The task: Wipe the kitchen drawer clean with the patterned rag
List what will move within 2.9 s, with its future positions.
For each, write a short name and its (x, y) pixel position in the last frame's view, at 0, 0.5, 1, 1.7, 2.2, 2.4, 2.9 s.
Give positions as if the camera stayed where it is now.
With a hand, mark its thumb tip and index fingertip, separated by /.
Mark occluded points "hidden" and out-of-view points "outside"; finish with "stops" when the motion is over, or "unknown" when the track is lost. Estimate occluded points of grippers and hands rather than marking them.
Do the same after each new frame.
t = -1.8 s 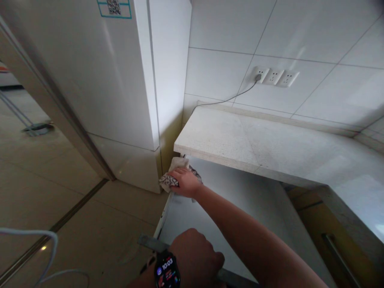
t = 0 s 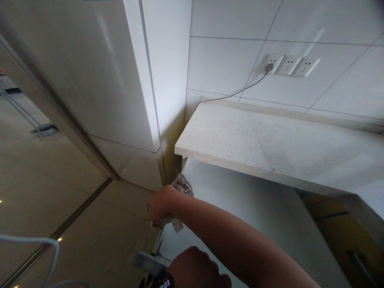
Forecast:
brown and beige patterned rag: (172, 202) (180, 170) (163, 211) (216, 212) (234, 234) (233, 224) (208, 172)
left hand: (224, 286)/(213, 282) outside/(213, 287) (220, 287)/(216, 282) outside (215, 272)/(245, 255) (216, 251)/(243, 237) (216, 181)/(216, 166)
right hand: (149, 220)/(158, 212) (169, 176)/(173, 169) (156, 227)/(158, 209) (218, 248)/(205, 219) (312, 244)/(289, 225) (343, 246)/(319, 231) (350, 246)/(331, 237)

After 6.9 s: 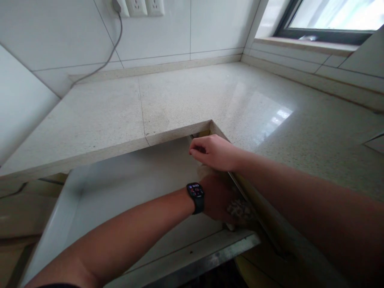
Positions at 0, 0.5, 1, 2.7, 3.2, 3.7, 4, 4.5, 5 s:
brown and beige patterned rag: hidden hidden hidden hidden hidden hidden (203, 173) (210, 223) (177, 229)
right hand: (193, 153)/(193, 156) (194, 153)/(193, 156) (193, 152)/(193, 155) (193, 154)/(192, 157) (194, 155)/(193, 157) (193, 155)/(192, 157) (192, 157)/(192, 159) (192, 193)/(184, 187) (165, 280)/(161, 241)

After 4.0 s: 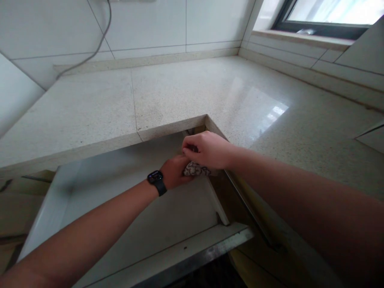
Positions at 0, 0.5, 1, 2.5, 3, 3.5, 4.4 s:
brown and beige patterned rag: (198, 169) (204, 219) (170, 225) (179, 228) (84, 276) (185, 227) (179, 230)
left hand: (194, 177)/(197, 162) (189, 256)/(196, 225) outside outside outside outside outside
right hand: (186, 152)/(186, 154) (186, 189)/(178, 183) (157, 277)/(155, 237) (175, 239)/(176, 231) outside (182, 228)/(179, 221) (171, 237)/(175, 226)

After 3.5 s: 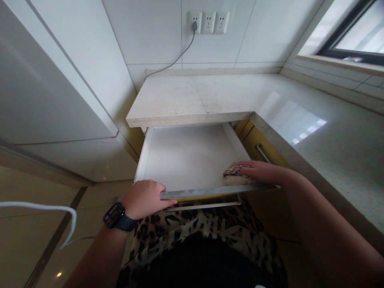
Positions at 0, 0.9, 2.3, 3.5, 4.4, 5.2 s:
brown and beige patterned rag: (239, 174) (234, 174) (234, 143) (233, 133) (233, 134) (228, 141)
left hand: (176, 200)/(159, 201) (176, 200)/(160, 199) (174, 197)/(163, 200) (163, 202)/(166, 200) stops
right hand: (239, 171)/(232, 173) (232, 174)/(229, 175) (231, 146)/(232, 140) (222, 132)/(222, 131) (223, 135)/(225, 136) (221, 136)/(224, 134)

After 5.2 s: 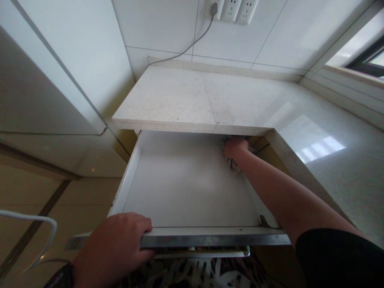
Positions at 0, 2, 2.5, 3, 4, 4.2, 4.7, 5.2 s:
brown and beige patterned rag: (233, 156) (237, 156) (251, 179) (261, 208) (175, 184) (174, 184) (175, 166) (170, 163)
left hand: (147, 246)/(146, 243) (149, 245)/(148, 241) (149, 245)/(148, 240) (156, 243)/(146, 241) (178, 174)/(163, 163) (175, 173)/(168, 166) (173, 152)/(179, 148) (191, 176)/(184, 156)
right hand: (226, 149)/(230, 147) (231, 146)/(233, 145) (240, 181)/(242, 177) (238, 193)/(240, 197) (239, 189)/(228, 179) (245, 188)/(233, 180) (249, 192)/(235, 182) (247, 189)/(235, 181)

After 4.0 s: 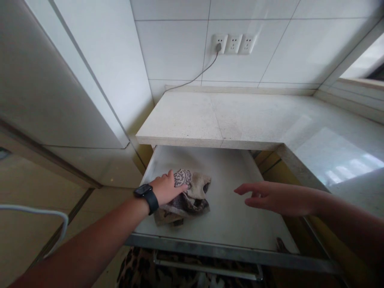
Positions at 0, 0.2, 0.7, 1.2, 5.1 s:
brown and beige patterned rag: (184, 195) (183, 196) (184, 178) (180, 176) (141, 204)
left hand: (187, 186)/(174, 175) (184, 185)/(178, 178) (183, 166)/(189, 162) (199, 190)/(193, 170) (142, 200)/(153, 191)
right hand: (244, 203)/(235, 194) (251, 203)/(241, 196) (257, 208)/(243, 198) (255, 205)/(243, 197) (259, 208)/(248, 204)

